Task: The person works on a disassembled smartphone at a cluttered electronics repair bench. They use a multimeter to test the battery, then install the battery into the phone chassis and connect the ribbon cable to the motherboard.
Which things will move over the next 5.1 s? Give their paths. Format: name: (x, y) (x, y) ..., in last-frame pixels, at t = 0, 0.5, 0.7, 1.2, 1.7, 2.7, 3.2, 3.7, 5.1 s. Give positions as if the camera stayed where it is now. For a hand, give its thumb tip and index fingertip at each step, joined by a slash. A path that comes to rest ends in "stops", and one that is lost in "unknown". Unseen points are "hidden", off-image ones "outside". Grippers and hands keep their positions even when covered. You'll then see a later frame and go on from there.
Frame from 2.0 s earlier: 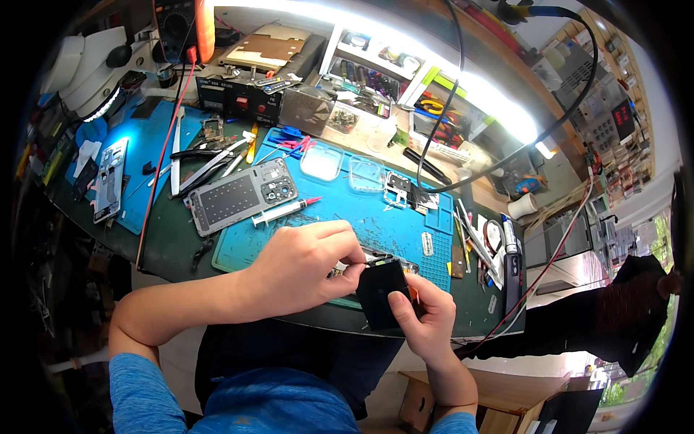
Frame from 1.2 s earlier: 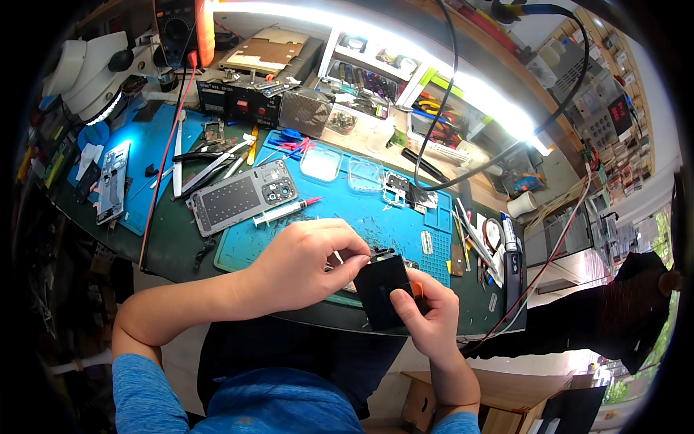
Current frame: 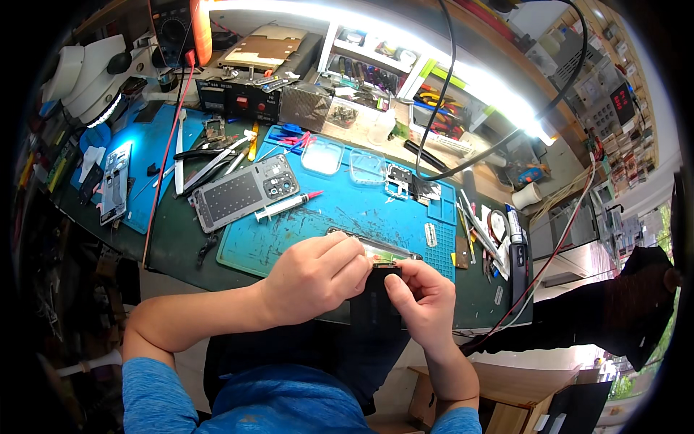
black phone battery with orange tab: (376, 298) (381, 288) (381, 289) (377, 293) (376, 294) (376, 289) (386, 279) (386, 279) (391, 275)
left hand: (358, 270)/(361, 265) (367, 273)/(373, 263) (365, 267)/(371, 261) (368, 266)/(372, 261) (366, 274)/(373, 262) (359, 267)/(369, 251) (349, 262)/(369, 253) (352, 272)/(364, 266) (351, 280)/(360, 264)
right hand: (385, 280)/(381, 266) (390, 275)/(390, 259) (389, 275)/(391, 258) (390, 278)/(389, 261) (387, 283)/(388, 263) (400, 285)/(378, 243) (366, 320)/(384, 262) (371, 306)/(378, 267) (375, 303)/(387, 260)

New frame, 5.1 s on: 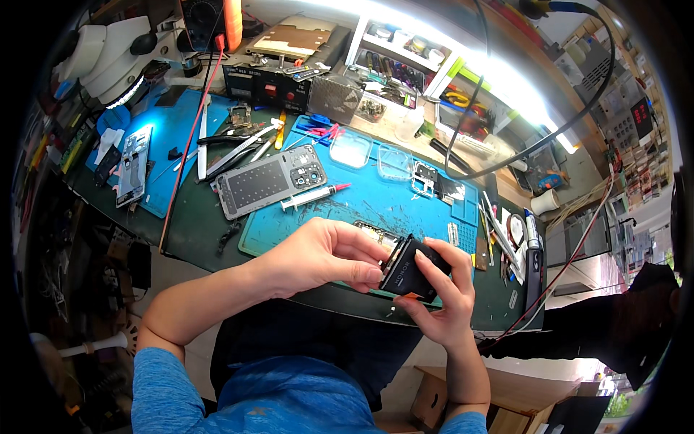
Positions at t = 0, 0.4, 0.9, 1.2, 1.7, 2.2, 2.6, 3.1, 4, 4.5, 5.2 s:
black phone battery with orange tab: (414, 271) (411, 269) (412, 267) (416, 268) (412, 271) (408, 270) (418, 267) (416, 273) (411, 282) (411, 281) (440, 265)
left hand: (376, 274)/(385, 258) (375, 274)/(382, 258) (377, 270)/(384, 256) (382, 263)/(385, 253) (383, 256)/(383, 256) (384, 255)/(381, 256) (385, 261)/(393, 256) (383, 270)/(387, 268) (382, 266)/(387, 263) (385, 265)/(391, 260) (370, 240)/(388, 224)
right hand: (396, 299)/(412, 257) (398, 293)/(406, 255) (401, 289)/(407, 254) (406, 290)/(415, 253) (400, 294)/(408, 259) (398, 291)/(406, 257) (404, 291)/(420, 250) (400, 297)/(413, 259) (398, 305)/(407, 267) (399, 306)/(409, 266) (434, 293)/(442, 247)

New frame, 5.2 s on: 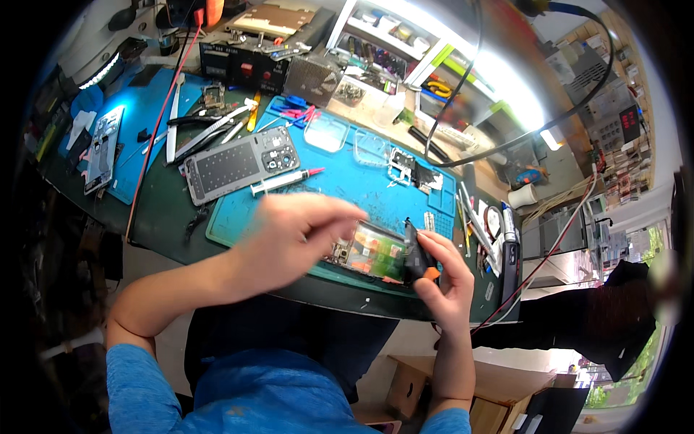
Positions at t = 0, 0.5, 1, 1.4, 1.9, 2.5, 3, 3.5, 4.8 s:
black phone battery with orange tab: (415, 256) (386, 258) (388, 259) (388, 261) (413, 252) (446, 269) (442, 271) (442, 272) (311, 315)
open smartphone chassis with motherboard: (372, 252) (372, 252) (372, 252) (372, 252) (372, 252) (372, 252) (372, 252) (372, 252) (357, 247)
left hand: (342, 229)/(361, 213) (311, 237)/(327, 220) (312, 244)/(330, 220) (314, 247)/(331, 223) (309, 253)/(330, 233) (358, 266)/(376, 244) (346, 261)/(375, 236) (328, 253)/(359, 243) (304, 362)/(326, 286)
right hand: (409, 285)/(418, 237) (375, 281)/(384, 239) (380, 282)/(385, 238) (379, 284)/(385, 241) (402, 279)/(416, 233) (428, 287)/(453, 255) (424, 288)/(449, 255) (423, 290)/(450, 256) (366, 275)/(386, 245)

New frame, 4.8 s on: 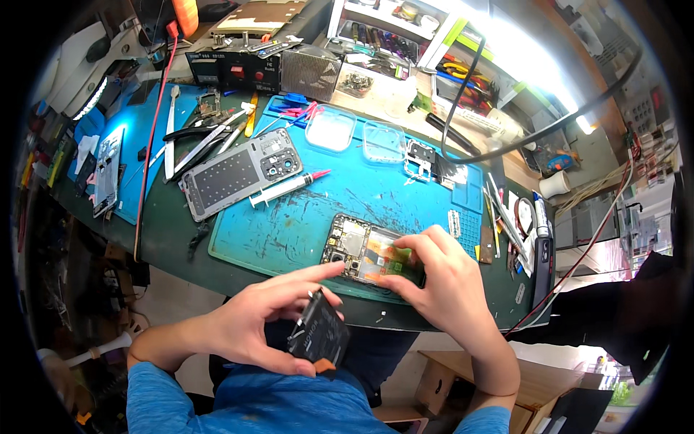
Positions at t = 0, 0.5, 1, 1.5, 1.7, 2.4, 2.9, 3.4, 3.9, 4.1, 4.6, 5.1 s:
black phone battery with orange tab: (320, 332) (325, 335) (324, 336) (334, 330) (371, 316) (413, 267) (406, 264) stops
left hand: (311, 380)/(337, 300) (310, 379)/(345, 310) (309, 379)/(345, 311) (322, 383)/(348, 297) (357, 372)/(368, 270) (330, 286)/(358, 246) (333, 282)/(370, 245) (333, 276)/(371, 257) stops
right hand: (385, 283)/(407, 250) (387, 279)/(401, 244) (386, 280)/(399, 245) (369, 354)/(383, 289) (377, 357)/(383, 300) (415, 296)/(409, 253) (412, 296)/(406, 255) (410, 300)/(403, 259) (408, 303)/(403, 259) (408, 302)/(403, 259) stops

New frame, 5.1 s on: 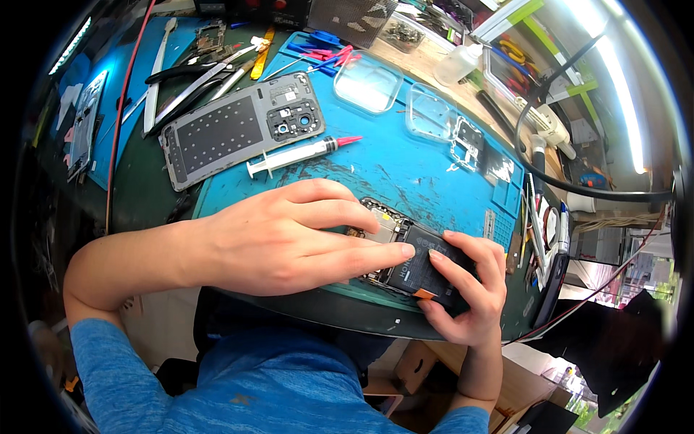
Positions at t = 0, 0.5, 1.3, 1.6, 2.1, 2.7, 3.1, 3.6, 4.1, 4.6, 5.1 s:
left hand: (344, 276)/(399, 252) (349, 268)/(403, 254) (351, 269)/(402, 255) (349, 270)/(398, 258) (348, 274)/(395, 257) (348, 275)/(391, 253) (339, 279)/(378, 253) (338, 278)/(378, 252) (342, 277)/(377, 250) (346, 273)/(384, 254) (338, 283)/(384, 251)
right hand: (425, 299)/(430, 256) (429, 301)/(434, 258) (424, 300)/(433, 257) (419, 301)/(431, 257) (419, 302)/(424, 261) (402, 290)/(394, 267) (395, 295)/(394, 266) (400, 293)/(413, 254) (406, 297)/(413, 255) (408, 294)/(411, 258) (405, 291)/(420, 264)

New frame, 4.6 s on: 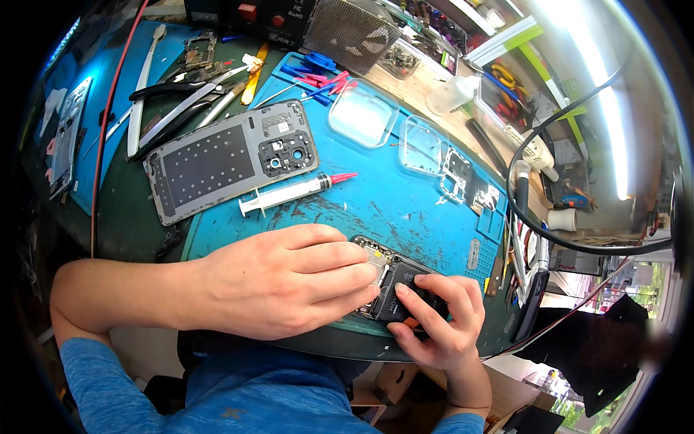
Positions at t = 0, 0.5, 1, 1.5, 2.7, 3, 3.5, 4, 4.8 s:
left hand: (336, 304)/(374, 286) (329, 312)/(373, 282) (331, 308)/(368, 282) (332, 308)/(367, 275) (369, 262)/(379, 250) (382, 265)/(384, 251) (354, 283)/(380, 254) (326, 318)/(377, 263) (324, 311)/(378, 264)
right hand: (395, 320)/(399, 288) (392, 317)/(407, 292) (391, 323)/(412, 284) (377, 319)/(395, 271) (396, 322)/(430, 265) (391, 318)/(416, 267) (395, 315)/(409, 268) (395, 321)/(398, 270) (398, 318)/(397, 272)

